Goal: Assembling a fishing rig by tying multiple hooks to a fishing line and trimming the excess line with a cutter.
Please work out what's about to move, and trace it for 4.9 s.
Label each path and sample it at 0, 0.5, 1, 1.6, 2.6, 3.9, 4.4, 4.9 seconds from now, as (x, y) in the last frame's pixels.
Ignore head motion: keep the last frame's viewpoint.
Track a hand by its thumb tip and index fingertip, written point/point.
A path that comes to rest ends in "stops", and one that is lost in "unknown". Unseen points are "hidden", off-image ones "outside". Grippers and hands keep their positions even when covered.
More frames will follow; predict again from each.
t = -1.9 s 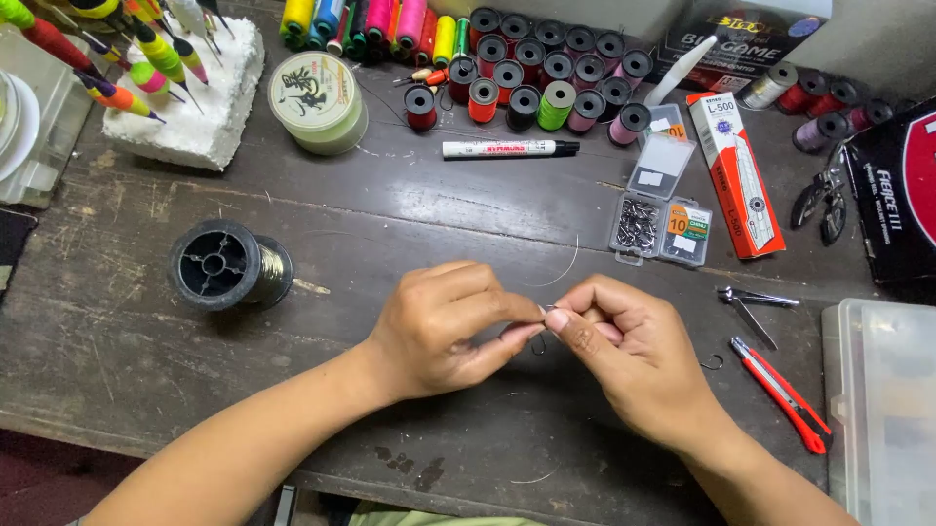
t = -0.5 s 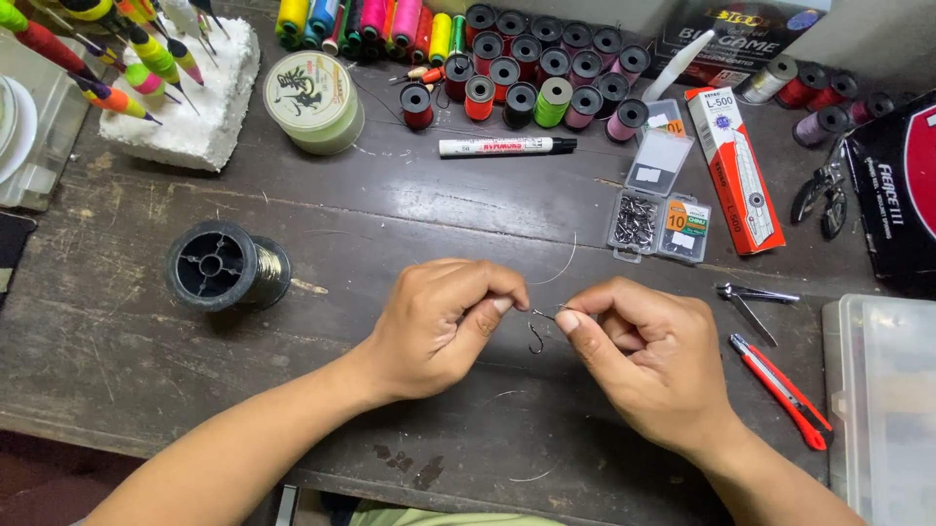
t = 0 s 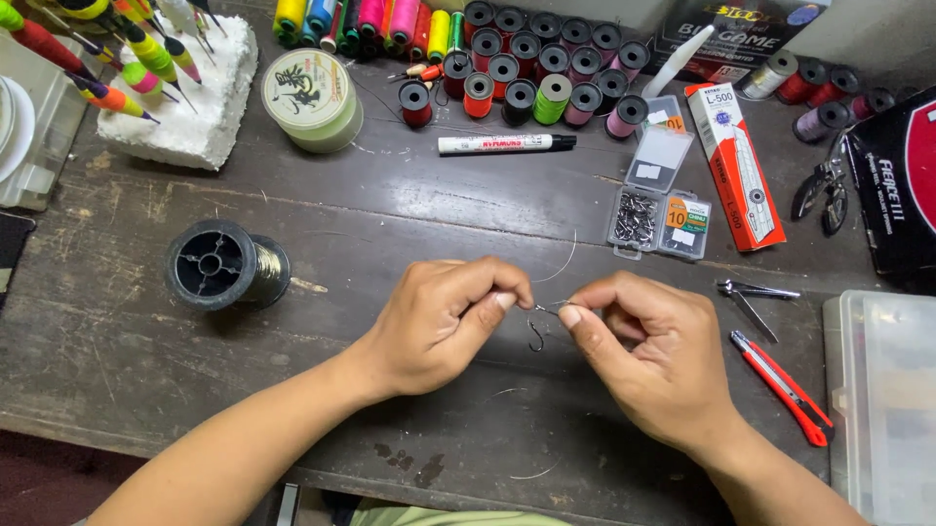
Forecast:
small dark fishing hook: (547, 308) (519, 301) (523, 297) (545, 273) (540, 287) (536, 294) (535, 296) (526, 301)
thin clear fishing line: (532, 307) (506, 297) (504, 299) (531, 281) (522, 287) (528, 295) stops
left hand: (508, 297)/(525, 304) (507, 277)/(454, 306) (494, 273)/(433, 312) (517, 289)/(527, 278) (518, 293)/(521, 283) (519, 291)/(523, 290) (519, 291)/(520, 294) (517, 292)/(513, 294)
right hand: (567, 313)/(575, 324) (562, 306)/(540, 296) (588, 296)/(567, 308) (603, 276)/(582, 282) (573, 295)/(579, 283) (549, 294)/(543, 312) (573, 300)/(553, 320) (587, 285)/(564, 313)

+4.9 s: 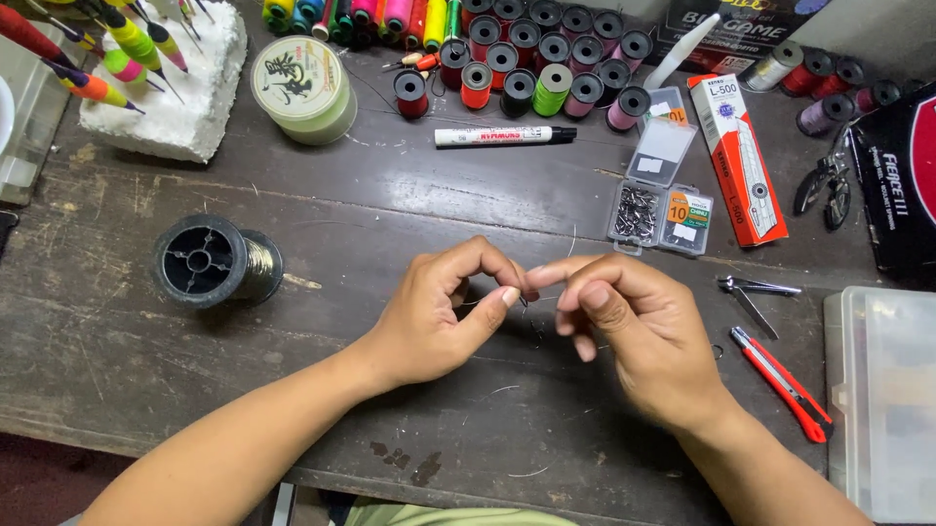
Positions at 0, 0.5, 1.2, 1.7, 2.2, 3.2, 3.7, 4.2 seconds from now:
small dark fishing hook: (524, 300) (524, 291) (525, 280) (518, 286) (538, 299) (539, 306) (537, 307) (510, 273)
metal nail clipper: (755, 295) (755, 295) (750, 281) (675, 275) (575, 311) (570, 314) (572, 318) (721, 273)
thin clear fishing line: (524, 292) (546, 283) (518, 269) (515, 278) (533, 293) (535, 300) (533, 301) (505, 262)
left hand: (515, 290)/(510, 292) (516, 283)/(519, 288) (508, 259)/(510, 261) (510, 269)/(514, 271) (527, 288)/(530, 285) (531, 299)/(536, 297) (529, 298)/(535, 296) (497, 262)/(502, 262)
right hand: (587, 284)/(563, 312) (614, 283)/(586, 297) (766, 309)/(780, 271) (688, 300)/(698, 276) (589, 325)/(602, 301) (581, 331)/(594, 312) (585, 334)/(587, 320) (723, 296)/(732, 267)

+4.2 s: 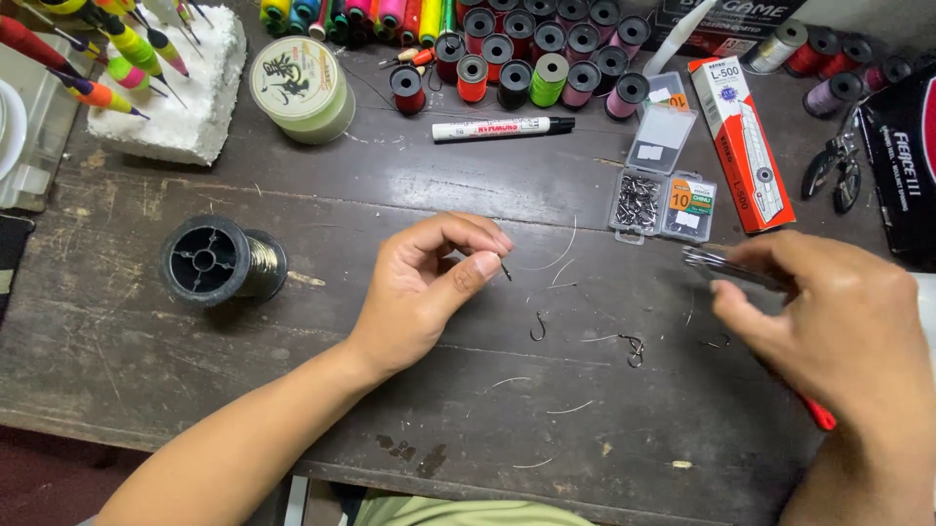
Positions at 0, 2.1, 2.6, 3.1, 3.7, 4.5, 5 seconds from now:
metal nail clipper: (724, 264) (734, 282) stops
thin clear fishing line: (499, 259) hidden (252, 495) (440, 330) (405, 170) (510, 234) (473, 218)
left hand: (491, 259)/(496, 259) (31, 126)/(62, 137) outside (44, 522)/(217, 438) (196, 103)/(198, 114) (392, 269)/(414, 166) (402, 193)/(412, 198)

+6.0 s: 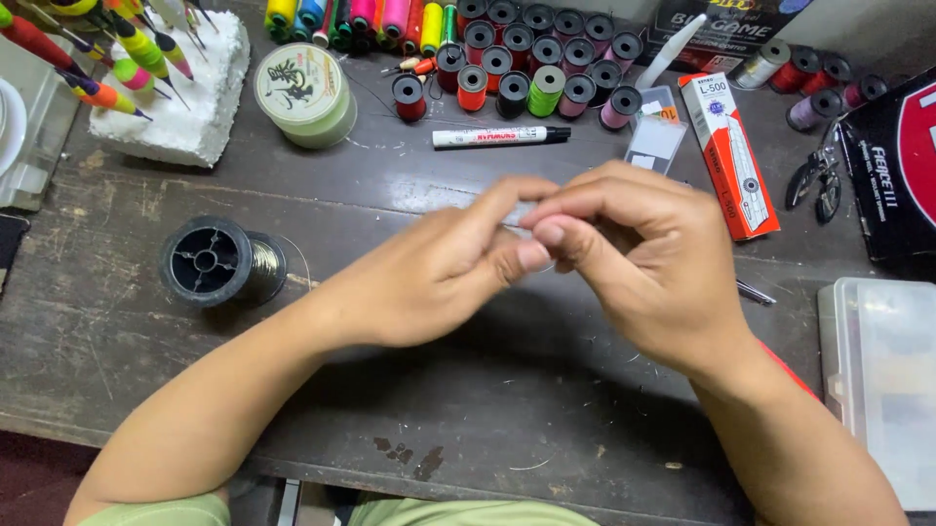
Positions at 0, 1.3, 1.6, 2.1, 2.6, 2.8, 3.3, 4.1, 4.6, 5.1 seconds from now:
thin clear fishing line: (524, 232) (554, 233) (568, 234) (569, 234) (568, 219) (569, 222) (554, 228) (578, 217) (581, 214) (526, 230)
left hand: (543, 252)/(558, 210) (521, 225)/(524, 262) (523, 233)/(543, 247) (530, 250)/(527, 259) (521, 237)/(516, 249) (520, 237)/(512, 251) stops
right hand: (542, 221)/(535, 224) (591, 235)/(593, 235) (605, 223)/(606, 226) (619, 208)/(622, 217) (640, 191)/(634, 189) (638, 189)/(640, 199) (638, 199)/(635, 178) (663, 153)/(661, 175) (676, 140)/(675, 164) (597, 325)/(572, 318)

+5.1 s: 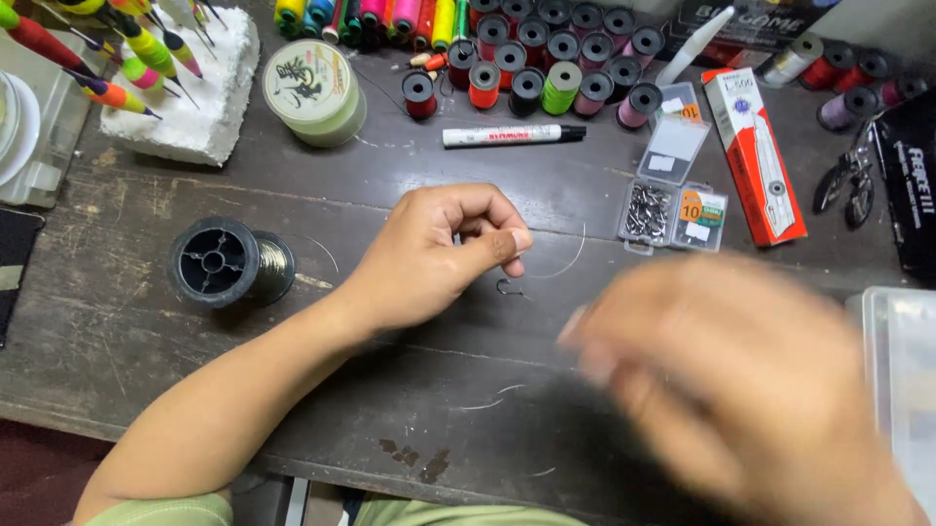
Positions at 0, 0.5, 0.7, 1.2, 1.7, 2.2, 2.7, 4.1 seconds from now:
left hand: (527, 237)/(519, 251) (530, 232)/(520, 247) (535, 234)/(523, 250) (537, 240)/(530, 251) (539, 238)/(541, 251) (537, 253)/(550, 256) (539, 257)/(531, 214) (530, 235)/(523, 238)

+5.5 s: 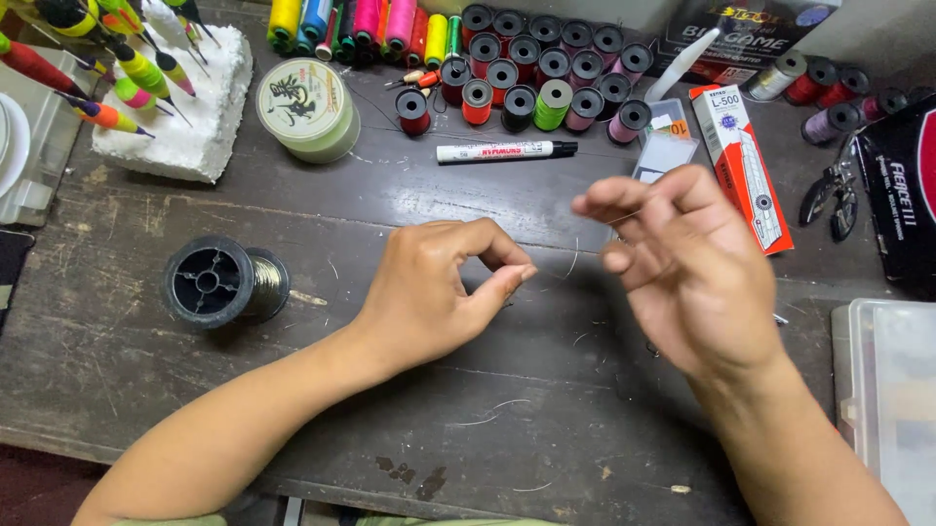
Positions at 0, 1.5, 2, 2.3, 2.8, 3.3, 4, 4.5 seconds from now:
thin clear fishing line: (570, 248) (544, 263) (540, 271) (542, 269) (539, 270) (536, 262) stops
right hand: (644, 208)/(652, 211) (551, 286)/(558, 254) (544, 282)/(563, 262) (544, 289)/(563, 265) (540, 284)/(535, 245) (544, 277)/(541, 246) (540, 282)/(551, 260) (542, 276)/(561, 261)

